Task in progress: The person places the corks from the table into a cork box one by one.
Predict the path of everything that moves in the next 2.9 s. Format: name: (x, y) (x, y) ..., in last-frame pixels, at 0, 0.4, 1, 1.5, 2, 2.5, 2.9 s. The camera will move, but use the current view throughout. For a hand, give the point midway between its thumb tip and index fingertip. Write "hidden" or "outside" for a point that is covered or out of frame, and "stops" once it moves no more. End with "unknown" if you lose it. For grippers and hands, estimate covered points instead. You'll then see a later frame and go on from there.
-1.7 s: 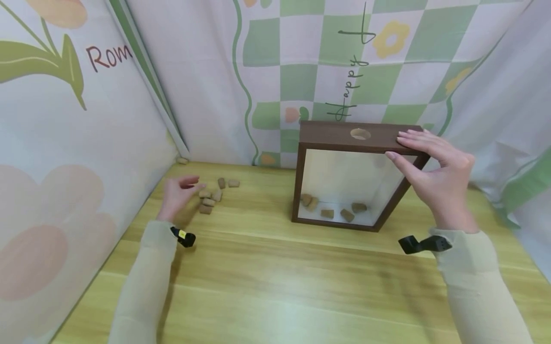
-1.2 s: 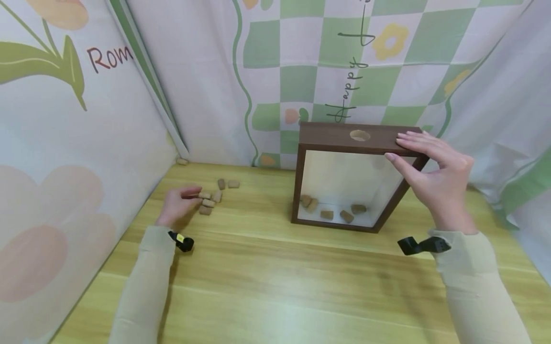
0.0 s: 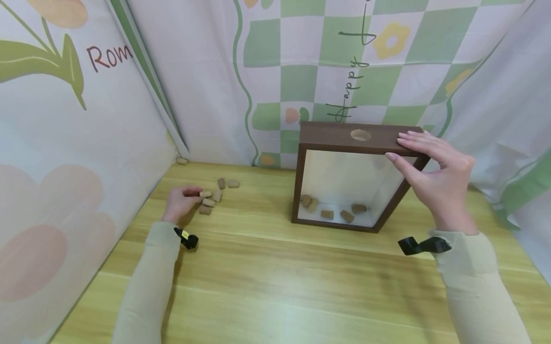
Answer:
light tan cork: (205, 194) (204, 193) (211, 170) (234, 151) (269, 139) (311, 128) (340, 119)
left hand: (214, 194) (213, 194) (220, 171) (242, 152) (275, 141) (315, 130) (346, 117)

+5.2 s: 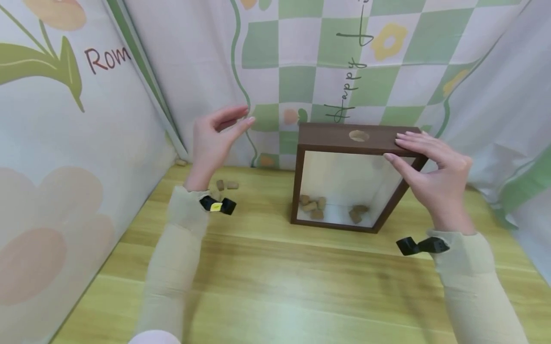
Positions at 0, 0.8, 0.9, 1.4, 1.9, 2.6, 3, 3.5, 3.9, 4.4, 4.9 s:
brown cork: hidden (204, 211) (204, 211) (204, 211) (204, 211) (204, 211) (205, 211) (212, 199) (219, 197) (231, 198) (259, 198)
left hand: (261, 114) (208, 187) (207, 196) (212, 211) (213, 211) (213, 211) (215, 211) (220, 200) (228, 198) (240, 198) (268, 197)

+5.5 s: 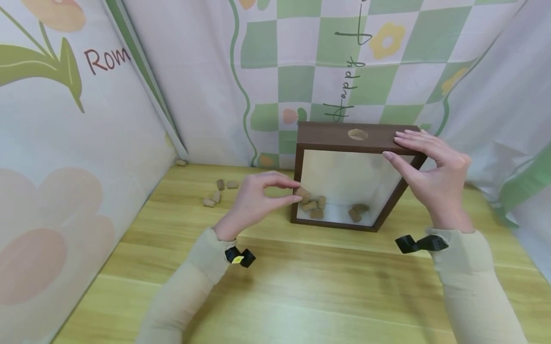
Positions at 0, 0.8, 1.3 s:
brown cork: (303, 194) (345, 126) (361, 122)
left hand: (311, 191) (352, 124) (372, 118)

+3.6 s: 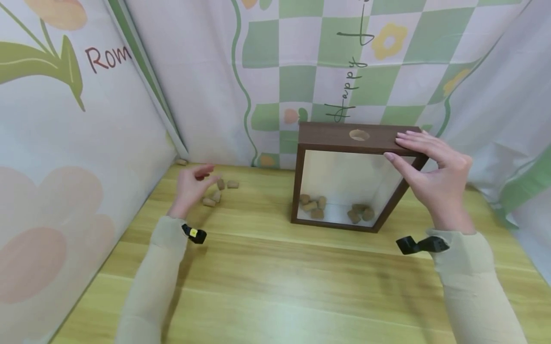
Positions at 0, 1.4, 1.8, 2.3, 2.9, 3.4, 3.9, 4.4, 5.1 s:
light tan cork: (208, 202) (209, 203) (209, 204) (210, 199) (228, 184) (253, 174) (286, 153) (330, 127) (358, 120)
left hand: (229, 171) (220, 202) (219, 203) (218, 197) (237, 183) (260, 173) (292, 150) (336, 125) (370, 114)

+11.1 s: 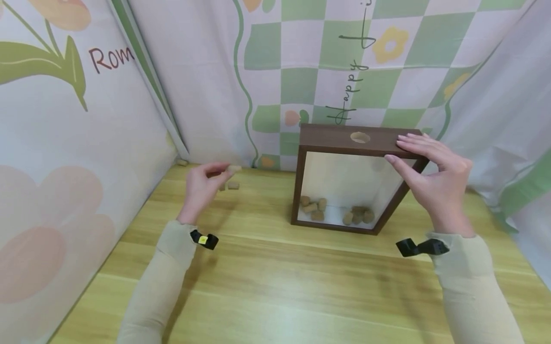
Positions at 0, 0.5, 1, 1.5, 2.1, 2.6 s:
light tan cork: (234, 169) (255, 155) (286, 126) (335, 125) (360, 131) (350, 204)
left hand: (243, 169) (262, 155) (292, 127) (341, 122) (371, 125) (365, 116)

